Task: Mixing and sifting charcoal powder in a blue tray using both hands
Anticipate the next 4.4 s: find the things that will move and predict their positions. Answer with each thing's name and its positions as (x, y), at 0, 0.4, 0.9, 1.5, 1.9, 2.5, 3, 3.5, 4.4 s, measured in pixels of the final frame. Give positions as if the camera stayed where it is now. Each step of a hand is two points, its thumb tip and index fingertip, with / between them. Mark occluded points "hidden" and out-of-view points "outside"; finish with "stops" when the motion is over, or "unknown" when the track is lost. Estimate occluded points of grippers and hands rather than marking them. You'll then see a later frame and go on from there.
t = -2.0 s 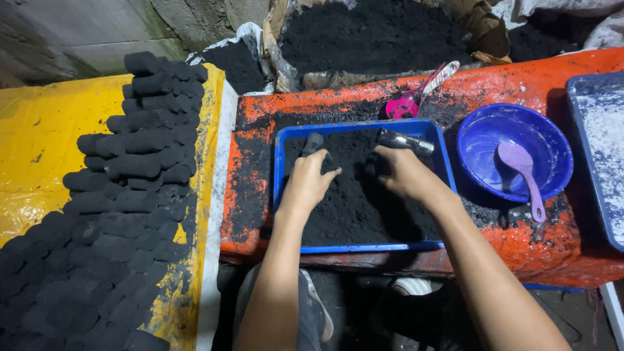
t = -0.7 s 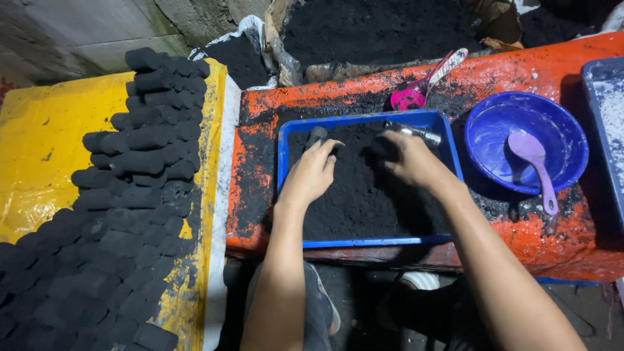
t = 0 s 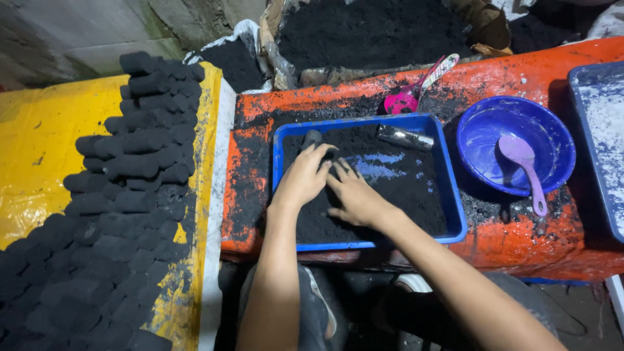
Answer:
left hand: (331, 162)/(335, 146) (332, 163)/(339, 147) (351, 138)/(345, 122) (349, 185)/(330, 159) (383, 175)/(351, 158) (330, 142)/(337, 149) (338, 140)/(347, 169) (337, 142)/(342, 159) (339, 142)/(344, 155)
right hand: (328, 214)/(322, 172) (385, 163)/(382, 149) (364, 179)/(363, 147) (378, 239)/(397, 171) (361, 203)/(355, 162) (358, 151)/(368, 134) (388, 125)/(384, 152) (382, 126)/(370, 145) (371, 137)/(371, 145)

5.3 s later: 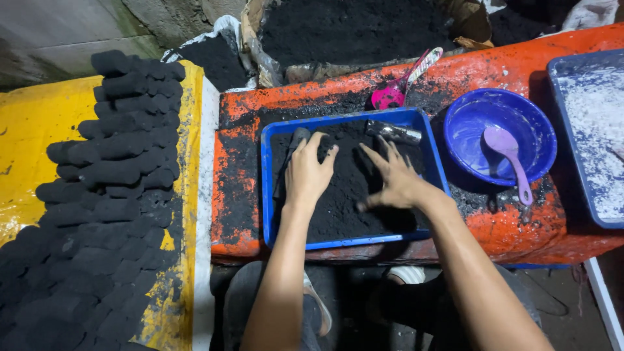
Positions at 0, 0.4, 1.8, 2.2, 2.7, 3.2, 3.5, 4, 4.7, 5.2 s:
black charcoal powder: (349, 185) (348, 183) (352, 185) (350, 180) (356, 188) (348, 184) (353, 186) (348, 173) (352, 186) (353, 185)
left hand: (333, 148)/(324, 137) (326, 147)/(319, 130) (333, 156)/(334, 142) (380, 211)/(369, 152) (344, 162)/(350, 158) (333, 169)/(325, 177) (371, 183)/(329, 163) (333, 141)/(318, 151) (326, 137)/(336, 156) (323, 134)/(335, 160)
right hand: (360, 206)/(360, 147) (323, 197)/(325, 154) (361, 144)/(361, 142) (375, 131)/(382, 124) (355, 138)/(358, 124) (348, 223)/(352, 152) (350, 199)/(358, 140) (342, 154)/(344, 128) (360, 119)/(352, 127) (365, 122)/(362, 122)

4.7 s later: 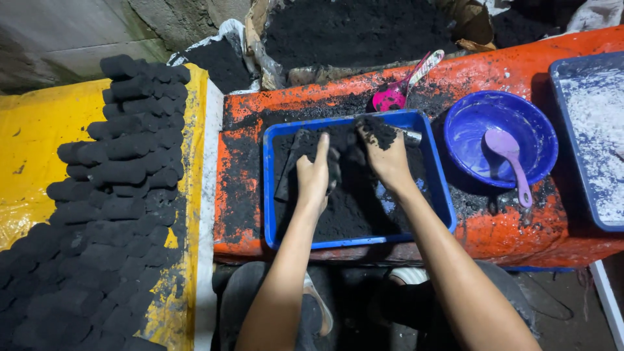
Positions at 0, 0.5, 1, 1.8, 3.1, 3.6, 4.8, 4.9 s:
left hand: (328, 137)/(337, 156) (324, 134)/(337, 160) (335, 150)/(327, 127) (333, 141)/(341, 132) (343, 167)/(350, 152) (372, 215)/(353, 152) (337, 157)/(331, 160) (337, 149)/(326, 147)
right hand: (361, 120)/(353, 127) (366, 122)/(363, 122) (359, 175)/(359, 122) (354, 204)/(336, 177) (372, 162)/(368, 135) (377, 155)/(371, 136) (356, 216)/(369, 152) (339, 204)/(344, 150)

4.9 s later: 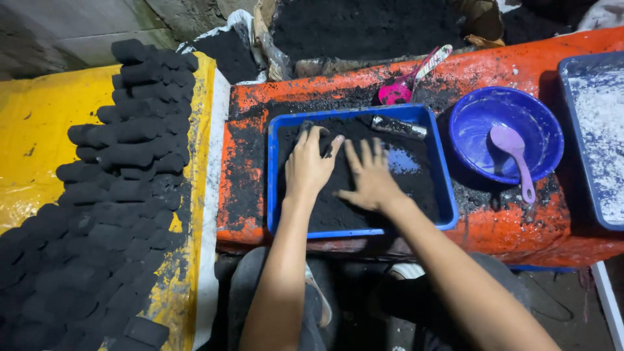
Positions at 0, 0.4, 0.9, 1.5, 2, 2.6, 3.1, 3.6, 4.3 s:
left hand: (339, 139)/(328, 136) (329, 138)/(325, 126) (317, 131)/(312, 114) (359, 171)/(323, 134) (377, 182)/(381, 162) (345, 154)/(350, 145) (347, 142)/(336, 126) (341, 130)/(326, 102) (357, 143)/(339, 104)
right hand: (340, 195)/(346, 142) (333, 184)/(324, 164) (340, 151)/(338, 139) (374, 137)/(374, 123) (392, 125)/(390, 113) (372, 163)/(366, 133) (323, 205)/(322, 169) (349, 150)/(350, 140) (380, 141)/(375, 119)

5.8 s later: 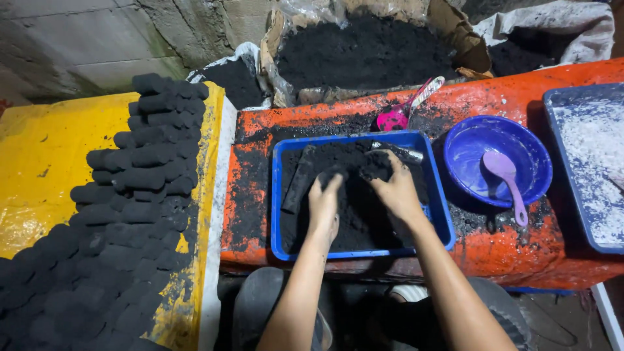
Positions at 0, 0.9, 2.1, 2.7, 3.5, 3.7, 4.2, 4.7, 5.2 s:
left hand: (342, 170)/(330, 166) (352, 182)/(358, 160) (350, 197)/(332, 166) (354, 188)/(356, 182) (328, 157)/(326, 167) (321, 153)/(327, 177) (352, 176)/(345, 166) (345, 170)/(341, 164) (371, 207)/(379, 184)
right hand: (368, 179)/(368, 154) (371, 173)/(369, 156) (358, 160)/(363, 177) (371, 180)/(371, 162) (348, 198)/(345, 185) (361, 169)/(365, 167) (377, 164)/(379, 159) (392, 170)/(390, 159) (386, 167)/(389, 153)

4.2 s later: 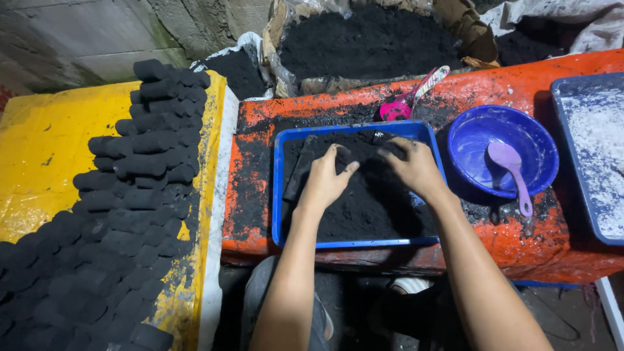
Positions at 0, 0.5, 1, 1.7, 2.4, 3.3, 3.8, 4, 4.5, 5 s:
left hand: (355, 164)/(347, 154) (348, 159)/(344, 152) (374, 197)/(381, 174) (338, 171)/(342, 149) (354, 172)/(350, 148) (350, 164)/(347, 145) (359, 175)/(339, 149) (361, 189)/(352, 165) (347, 162)/(342, 154) (351, 168)/(350, 152)
right hand: (380, 152)/(382, 148) (395, 159)/(393, 148) (389, 156)/(392, 142) (327, 207)/(331, 171) (373, 168)/(367, 154) (370, 182)/(366, 150) (400, 162)/(399, 135) (362, 158)/(367, 133) (360, 180)/(351, 165) (383, 174)/(377, 162)

